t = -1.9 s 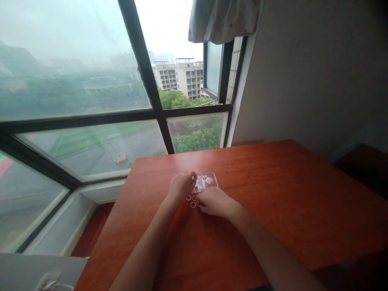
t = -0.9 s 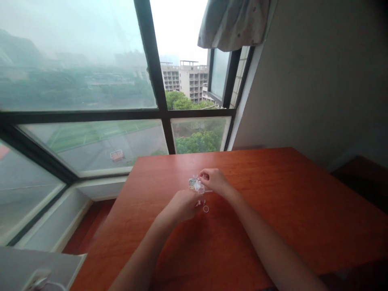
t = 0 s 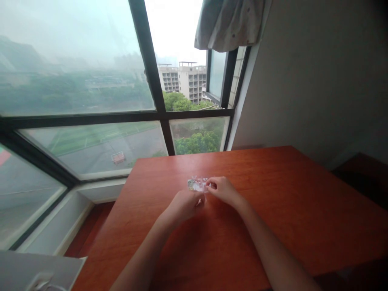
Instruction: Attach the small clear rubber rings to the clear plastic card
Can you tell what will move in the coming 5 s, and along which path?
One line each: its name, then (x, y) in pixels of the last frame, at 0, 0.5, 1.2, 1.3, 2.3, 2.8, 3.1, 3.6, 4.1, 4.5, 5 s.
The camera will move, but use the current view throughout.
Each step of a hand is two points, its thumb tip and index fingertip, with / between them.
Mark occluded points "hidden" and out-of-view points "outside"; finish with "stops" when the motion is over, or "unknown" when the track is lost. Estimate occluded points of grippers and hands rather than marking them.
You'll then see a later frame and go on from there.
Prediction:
small clear rubber ring: (189, 199) (189, 199) (189, 199) (189, 199) hidden hidden (191, 195) (193, 188) hidden hidden hidden
small clear rubber ring: (201, 200) (194, 181) hidden hidden hidden hidden hidden hidden hidden hidden hidden
left hand: (199, 204)/(200, 206) (194, 182)/(196, 181) (189, 190)/(190, 192) (187, 193)/(188, 195) (191, 205)/(192, 207) (191, 205)/(192, 207) (191, 196)/(191, 200) (193, 190)/(193, 190) (193, 193)/(195, 195) (194, 210)/(194, 211) (193, 210)/(194, 213)
right hand: (208, 187)/(206, 188) (207, 192)/(204, 192) (205, 196)/(202, 196) (205, 199)/(201, 200) (205, 200)/(201, 202) (203, 189)/(200, 189) (204, 187)/(203, 187) (204, 190)/(201, 191) (206, 190)/(203, 190) (207, 196)/(203, 197) (208, 200)/(204, 201)

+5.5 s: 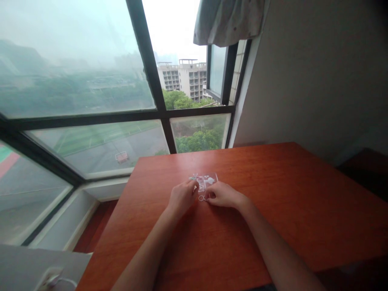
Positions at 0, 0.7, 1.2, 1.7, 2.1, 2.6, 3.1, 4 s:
small clear rubber ring: (201, 198) (201, 198) (201, 198) (201, 199) (196, 188) (192, 186) hidden hidden
small clear rubber ring: (206, 197) (206, 197) (206, 197) (207, 198) (206, 198) (206, 198) (205, 186) hidden
left hand: (195, 188)/(196, 190) (193, 193)/(193, 195) (196, 201)/(199, 200) (198, 202)/(200, 204) (195, 190)/(196, 190) (193, 187)/(193, 188) (190, 186)/(191, 188) (186, 181)/(188, 183)
right hand: (210, 200)/(208, 202) (205, 187)/(202, 186) (206, 187)/(204, 187) (210, 198)/(206, 199) (211, 201)/(207, 203) (211, 202)/(207, 204) (205, 188)/(203, 188) (217, 179)/(215, 175)

